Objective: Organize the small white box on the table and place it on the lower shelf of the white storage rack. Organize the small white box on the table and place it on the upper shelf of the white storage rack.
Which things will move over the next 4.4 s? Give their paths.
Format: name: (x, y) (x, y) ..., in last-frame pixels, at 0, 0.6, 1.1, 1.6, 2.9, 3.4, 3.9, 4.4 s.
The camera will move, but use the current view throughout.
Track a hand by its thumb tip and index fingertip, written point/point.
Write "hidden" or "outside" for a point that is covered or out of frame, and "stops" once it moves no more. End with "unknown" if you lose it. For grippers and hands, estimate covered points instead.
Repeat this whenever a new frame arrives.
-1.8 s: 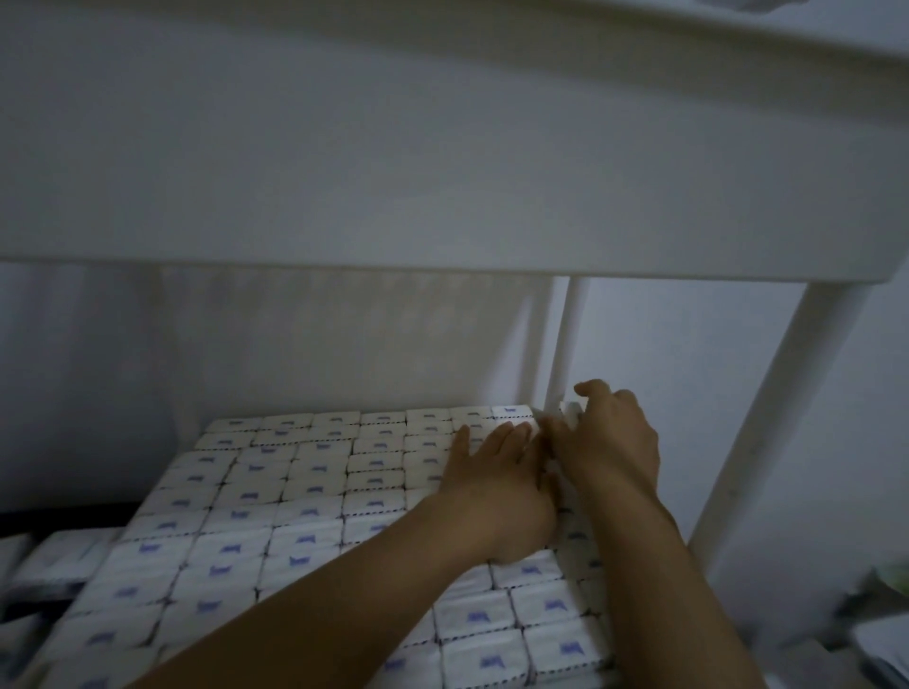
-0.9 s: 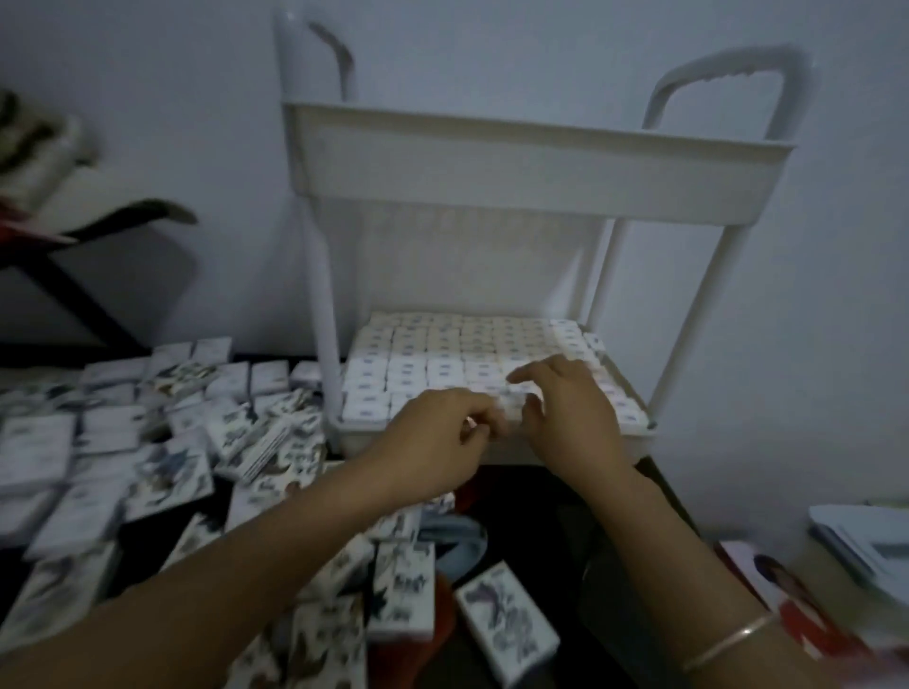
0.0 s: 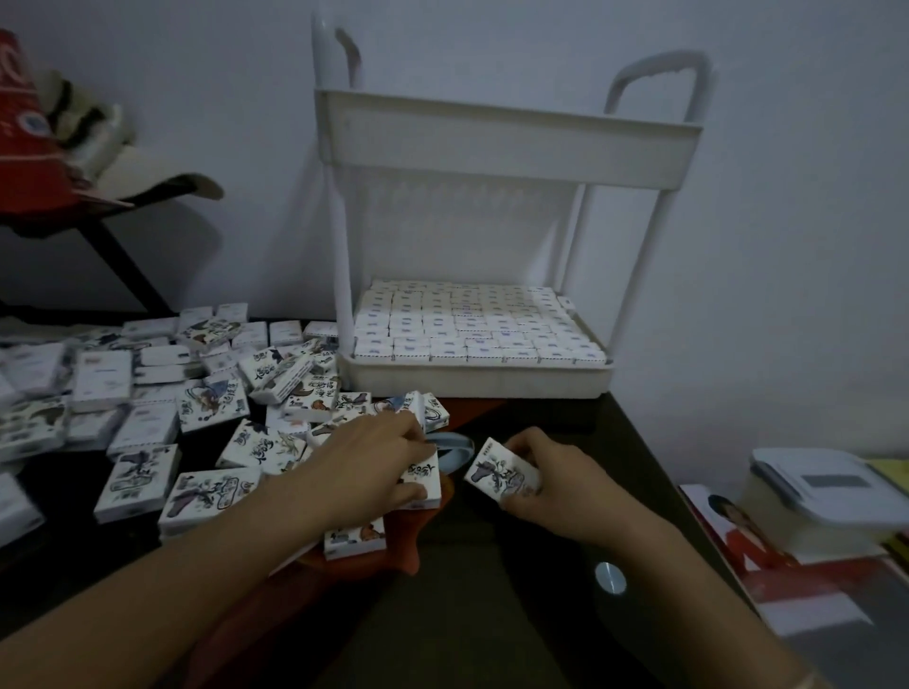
small white printed box: (500, 473) (569, 295) (581, 308) (575, 316) hidden hidden hidden hidden
small white printed box: (420, 480) (488, 396) (485, 305) (486, 307) (593, 334) hidden hidden hidden
left hand: (433, 488)/(445, 443) (510, 416)/(500, 360) (497, 295)/(473, 285) (477, 304)/(475, 280) (469, 307)/(487, 299) (459, 297)/(482, 294) (401, 431)/(418, 418) (458, 447)/(443, 405)
right hand: (495, 499)/(498, 441) (568, 299)/(587, 270) (598, 289)/(597, 290) (576, 307)/(585, 313) (587, 320)/(590, 315) (514, 358)/(509, 347) (495, 382)/(490, 358) (489, 378)/(484, 353)

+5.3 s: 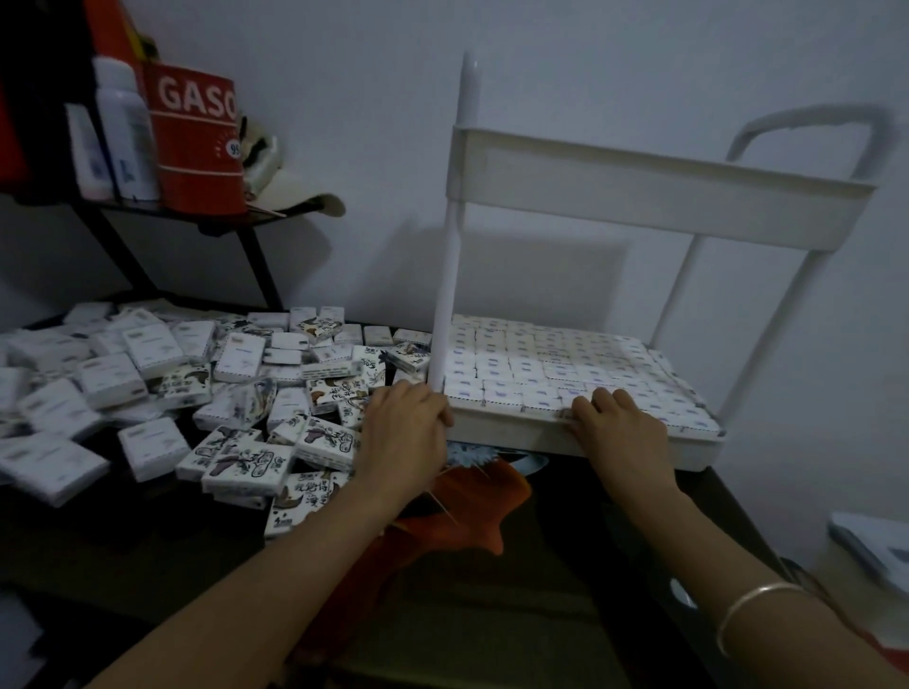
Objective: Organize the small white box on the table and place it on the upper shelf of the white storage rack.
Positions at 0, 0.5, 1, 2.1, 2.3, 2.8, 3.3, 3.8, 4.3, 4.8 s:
white two-tier storage rack: (614, 298) (640, 333) (632, 325) stops
small white printed box: (249, 466) (249, 466) hidden (353, 443) (394, 375) outside (544, 105) (509, 109) stops
small white printed box: (301, 504) (301, 504) (301, 504) (390, 546) (437, 488) (645, 41) (615, 100) (521, 112) (503, 113) hidden
left hand: (435, 417)/(449, 422) (421, 439)/(447, 457) (342, 446)/(377, 403) (361, 470)/(365, 407) (425, 412)/(412, 346) outside (559, 118)/(584, 88) (505, 66)/(546, 97) (389, 77)/(425, 40) (311, 493)/(332, 473)
right hand: (572, 434)/(574, 403) (581, 471)/(587, 454) (418, 518)/(417, 498) (373, 534)/(377, 483) (439, 470)/(431, 431) (668, 7)/outside (613, 79)/(617, 43) (514, 81)/(501, 104) (544, 23)/(529, 55) (362, 486)/(365, 451)

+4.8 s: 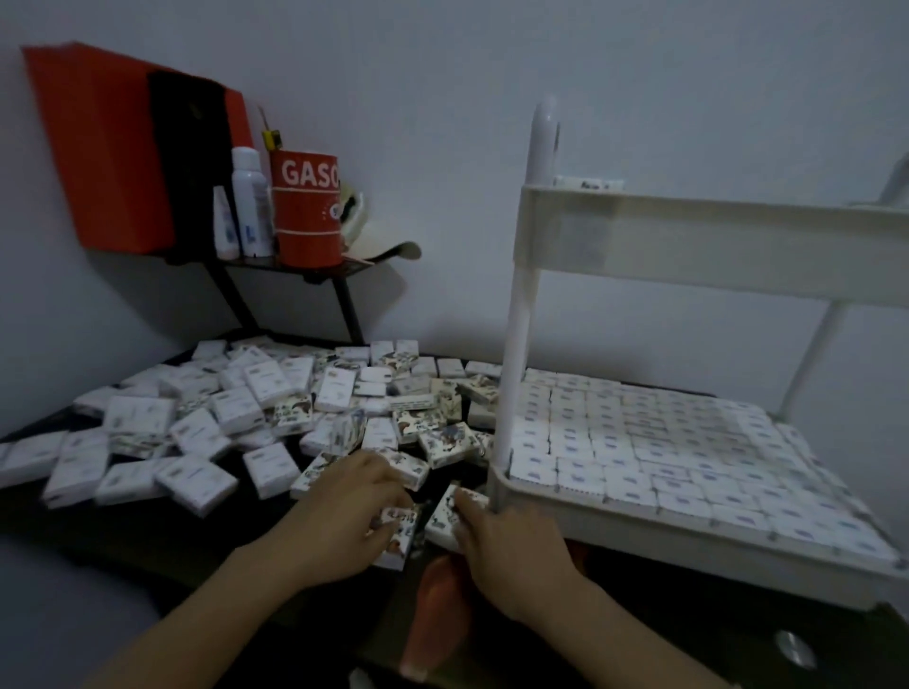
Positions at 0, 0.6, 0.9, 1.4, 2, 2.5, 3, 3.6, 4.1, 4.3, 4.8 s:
small white printed box: (396, 536) (409, 529) (425, 510) (591, 108) (581, 180) (577, 193) hidden hidden hidden hidden hidden
small white printed box: (453, 517) (472, 537) (492, 533) (659, 236) (718, 84) (580, 174) (581, 182) hidden hidden hidden hidden
small white printed box: (365, 469) (365, 469) (365, 469) (365, 469) (365, 469) (365, 469) (365, 469) (348, 487) (345, 487) (341, 481) (366, 406)
small white printed box: (403, 466) (403, 466) (403, 466) (403, 466) (403, 466) (403, 466) (403, 466) (395, 466) (398, 476) (413, 482) (457, 464)
left hand: (405, 516)/(421, 499) (428, 558)/(421, 491) (433, 506)/(439, 479) (619, 67)/(630, 15) (597, 175)/(602, 171) (576, 97)/(596, 138) (497, 141)/(518, 117) (367, 485)/(364, 450) (375, 510)/(358, 462) (367, 491)/(369, 454) (384, 409)/(369, 375)
right hand: (451, 513)/(450, 480) (454, 549)/(488, 494) (485, 533)/(508, 502) (671, 198)/(707, 183) (733, 52)/(764, 22) (587, 163)/(591, 156) (601, 128)/(590, 160) (394, 492)/(392, 434) (389, 487)/(403, 463) (383, 500)/(416, 448) (423, 485)/(445, 417)

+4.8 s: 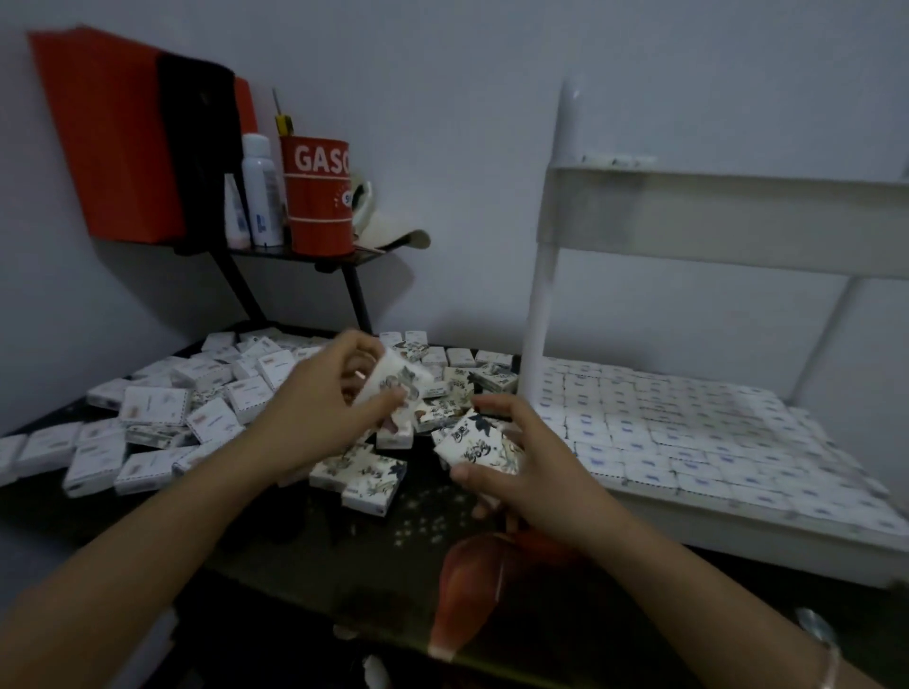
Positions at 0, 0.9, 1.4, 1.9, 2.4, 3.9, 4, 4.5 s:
small white printed box: (393, 388) (631, 108) (619, 132) (601, 159) stops
small white printed box: (480, 448) (710, 144) (723, 112) (624, 157) hidden hidden hidden hidden
small white printed box: (375, 483) (375, 483) (375, 483) (375, 483) (375, 483) (382, 493) (399, 478) (594, 27)
small white printed box: (472, 427) (472, 427) (472, 427) (472, 427) (472, 427) (460, 482) (475, 472) (688, 141)
left hand: (407, 393)/(391, 360) (639, 108)/(637, 77) (624, 144)/(618, 110) (603, 117)/(606, 133) (482, 183)/(502, 159) (387, 480)/(403, 459) (399, 466)/(404, 441) outside
right hand: (449, 467)/(467, 401) (702, 80)/(729, 91) (714, 49)/(750, 45) (625, 120)/(641, 109) (609, 98)/(606, 111) (437, 464)/(427, 451) (453, 454)/(437, 438) (674, 94)/(657, 94)

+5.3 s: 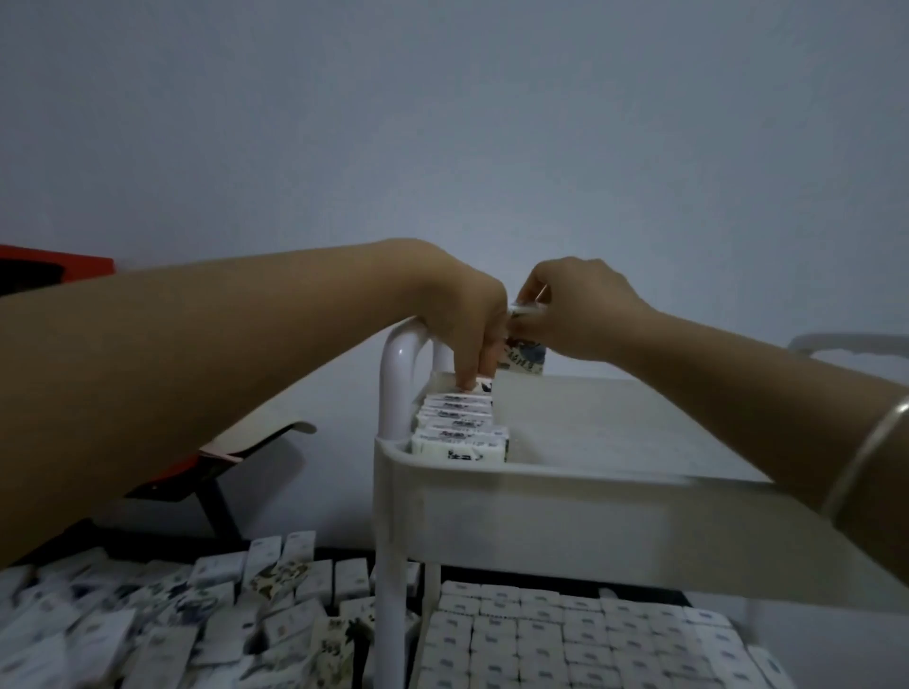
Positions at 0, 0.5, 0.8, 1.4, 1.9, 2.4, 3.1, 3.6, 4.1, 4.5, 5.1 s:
small white printed box: (524, 341) (472, 382) (460, 388) stops
small white printed box: outside outside outside outside outside outside outside (168, 574) (477, 275) (473, 363) (466, 386)
small white printed box: outside outside outside outside outside outside outside outside (551, 309) (543, 318) (465, 375)
left hand: (475, 384)/(488, 374) (470, 350)/(474, 357) (434, 273)/(481, 286) (242, 631)/(252, 664) outside outside outside (197, 531)/(198, 468) (488, 262)/(502, 247) (466, 367)/(479, 344) (477, 314)/(483, 321)
right hand: (507, 316)/(523, 315) (463, 373)/(471, 359) (481, 374)/(459, 375) (179, 678)/outside outside outside outside outside/(308, 668) (560, 310)/(572, 251) (548, 299)/(559, 291) (486, 365)/(471, 369)

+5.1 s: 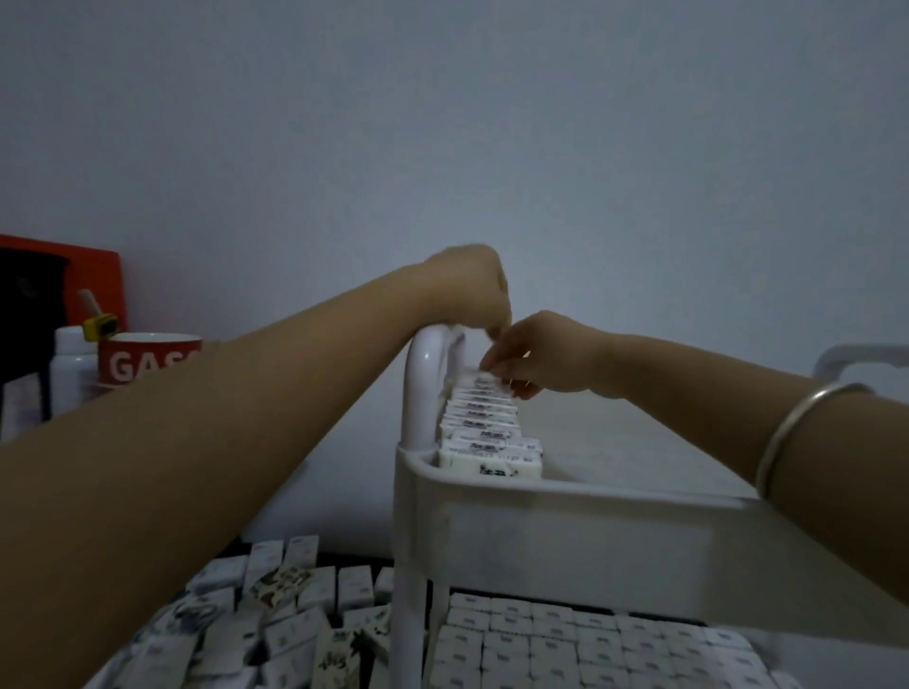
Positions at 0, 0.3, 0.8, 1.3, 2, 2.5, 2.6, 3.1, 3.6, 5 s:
small white printed box: outside outside outside outside outside outside outside (430, 335) (517, 226) (495, 322)
small white printed box: outside outside outside outside outside outside outside (636, 383) (596, 277) (485, 369)
left hand: (497, 317)/(502, 323) (398, 325)/(430, 312) (274, 619)/(294, 651) outside/(286, 673) outside outside outside (371, 399)/(421, 309) (528, 222)/(521, 193) (497, 330)/(504, 314)
right hand: (504, 370)/(488, 374) (530, 343)/(478, 341) outside outside outside outside outside (655, 387)/(641, 346) (585, 272)/(607, 244) (486, 370)/(473, 360)

